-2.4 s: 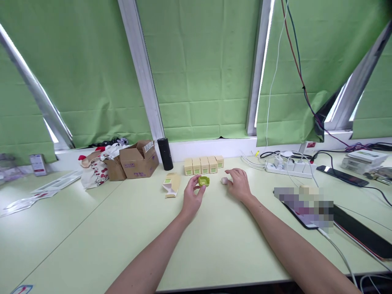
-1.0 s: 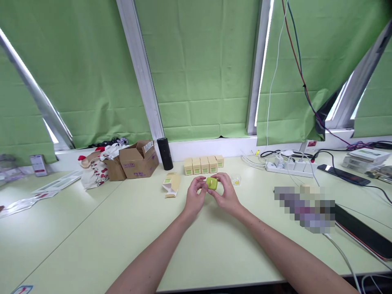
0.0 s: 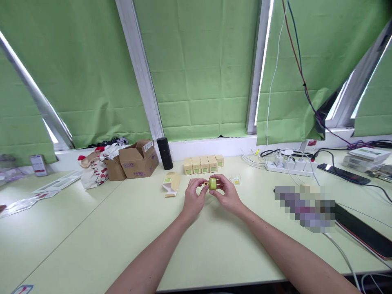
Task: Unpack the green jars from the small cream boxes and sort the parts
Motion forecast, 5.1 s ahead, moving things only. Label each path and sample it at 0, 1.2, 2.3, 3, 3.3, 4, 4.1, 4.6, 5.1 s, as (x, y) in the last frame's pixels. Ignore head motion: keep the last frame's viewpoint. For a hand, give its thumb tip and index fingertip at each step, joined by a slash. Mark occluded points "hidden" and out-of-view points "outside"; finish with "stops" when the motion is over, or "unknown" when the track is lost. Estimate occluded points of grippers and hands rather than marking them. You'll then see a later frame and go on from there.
green plastic jar shell: (213, 184) (212, 186) (210, 185) (211, 188) (211, 188) (208, 185) (205, 182) (192, 173) (189, 173)
left hand: (207, 185)/(208, 183) (209, 187)/(209, 189) (210, 189)/(209, 179) (210, 191)/(213, 182) (211, 191)/(213, 182) (206, 187)/(209, 178) (203, 186)/(205, 177) (193, 177)/(188, 171) (190, 173)/(189, 179)
right hand: (210, 191)/(211, 179) (209, 193)/(207, 180) (215, 189)/(209, 180) (217, 186)/(212, 189) (216, 185)/(214, 190) (214, 187)/(212, 190) (213, 188)/(211, 191) (209, 183)/(205, 186) (205, 183)/(202, 183)

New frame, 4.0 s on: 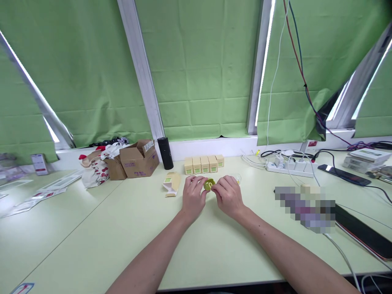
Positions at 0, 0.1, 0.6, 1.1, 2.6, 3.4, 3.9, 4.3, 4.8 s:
green plastic jar shell: (209, 185) (206, 182) (193, 173) (190, 173) (195, 180) stops
tiny pale yellow insert: (210, 185) (209, 185) hidden hidden (201, 181) stops
left hand: (207, 187)/(209, 178) (204, 186)/(205, 177) (194, 177)/(189, 171) (191, 173)/(190, 179) (193, 181)/(195, 185) (193, 184)/(193, 177) (203, 201)/(209, 199) stops
right hand: (214, 187)/(212, 190) (213, 188)/(211, 191) (209, 183)/(206, 185) (205, 183)/(202, 183) (209, 203)/(206, 204) (209, 203)/(206, 204) (221, 172)/(217, 171) (225, 161)/(221, 154) (223, 164)/(220, 157)

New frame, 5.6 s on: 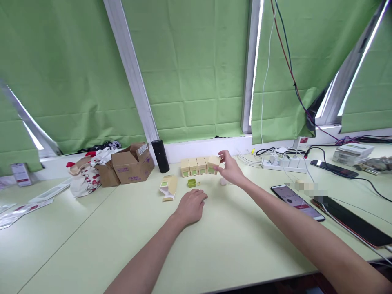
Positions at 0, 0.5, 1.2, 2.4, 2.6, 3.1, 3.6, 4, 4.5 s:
small cream box with green label: (214, 164) (210, 195) (210, 197) (209, 191) (208, 189) (207, 190) (208, 192) (211, 193) (211, 194)
left hand: (202, 203)/(208, 201) (200, 198)/(203, 192) (198, 196)/(203, 194) (209, 199)/(203, 187) (207, 197)/(204, 185) (203, 195)/(208, 189) (204, 197)/(211, 193) (206, 198)/(212, 192) (208, 201)/(210, 191)
right hand: (216, 167)/(218, 154) (214, 200)/(213, 184) (221, 192)/(218, 186) (221, 191)/(218, 188) (220, 190)/(220, 190) (218, 196)/(218, 191) (219, 199)/(216, 192) (217, 202)/(215, 191) (219, 197)/(219, 186)

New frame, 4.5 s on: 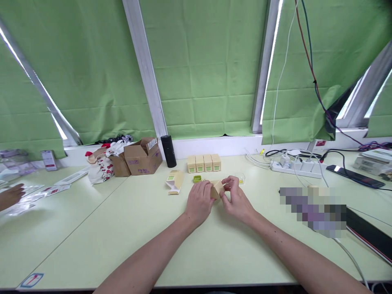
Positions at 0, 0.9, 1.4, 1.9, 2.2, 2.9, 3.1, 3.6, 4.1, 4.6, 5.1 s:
small cream box with green label: (216, 190) (214, 190) (216, 190) (215, 189) (214, 190) (214, 190) (215, 191) (209, 186) (206, 178) stops
green jar with clear cover: hidden hidden hidden (216, 190) (216, 191) (217, 191) (219, 192) (220, 185) (227, 186) (223, 196) (222, 197)
left hand: (212, 197)/(215, 187) (215, 199)/(212, 182) (214, 199)/(218, 187) (213, 199)/(215, 179) (211, 199)/(213, 179) (212, 197)/(215, 181) (211, 199)/(217, 182) (207, 194)/(212, 176) (203, 186)/(200, 170) (203, 179)/(196, 172) (200, 177)/(202, 176)
right hand: (223, 194)/(224, 183) (228, 184)/(227, 175) (235, 187)/(221, 183) (228, 189)/(221, 188) (224, 197)/(218, 192) (221, 191)/(220, 190) (221, 191)/(221, 193) (225, 181)/(228, 185) (229, 178)/(232, 182) (224, 188)/(224, 191) (222, 192)/(221, 189)

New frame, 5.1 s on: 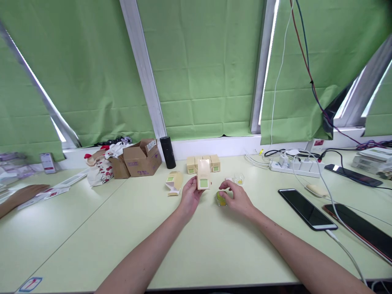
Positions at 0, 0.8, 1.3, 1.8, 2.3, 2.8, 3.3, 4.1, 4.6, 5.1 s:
small cream box with green label: (204, 177) (209, 175) (211, 177) (211, 178) (210, 180) (211, 178) (212, 178) (212, 178) (211, 179) (214, 180)
left hand: (199, 178)/(201, 177) (205, 184)/(201, 172) (212, 188)/(206, 173) (211, 188)/(206, 174) (213, 189)/(207, 175) (211, 189)/(207, 174) (212, 188)/(209, 172) (211, 187)/(208, 176) (209, 184)/(206, 177) (208, 184)/(209, 178)
right hand: (221, 192)/(221, 190) (212, 177)/(212, 178) (214, 182)/(212, 180) (214, 183)/(212, 180) (213, 186)/(213, 182) (213, 184)/(213, 182) (215, 182)/(214, 182) (217, 178)/(216, 185) (214, 179)/(213, 182) (215, 179)/(214, 179)

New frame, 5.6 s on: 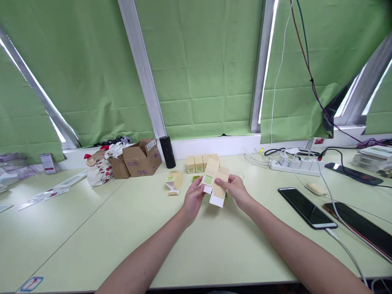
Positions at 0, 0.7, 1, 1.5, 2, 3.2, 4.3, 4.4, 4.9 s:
small cream box with green label: (215, 180) (212, 179) (211, 177) (210, 184) (193, 168) (185, 182) stops
left hand: (207, 184)/(208, 177) (208, 183)/(205, 183) (206, 182)/(204, 183) (202, 188)/(207, 188) (188, 173)/(187, 171) (187, 179)/(184, 174) (185, 182)/(182, 176) (185, 182)/(181, 175) (226, 209)/(228, 189)
right hand: (215, 179)/(216, 179) (214, 182)/(213, 179) (214, 181)/(214, 179) (224, 182)/(223, 177) (225, 182)/(222, 179) (224, 182)/(222, 180) (223, 184)/(221, 184) (223, 184)/(221, 186) (225, 181)/(223, 183)

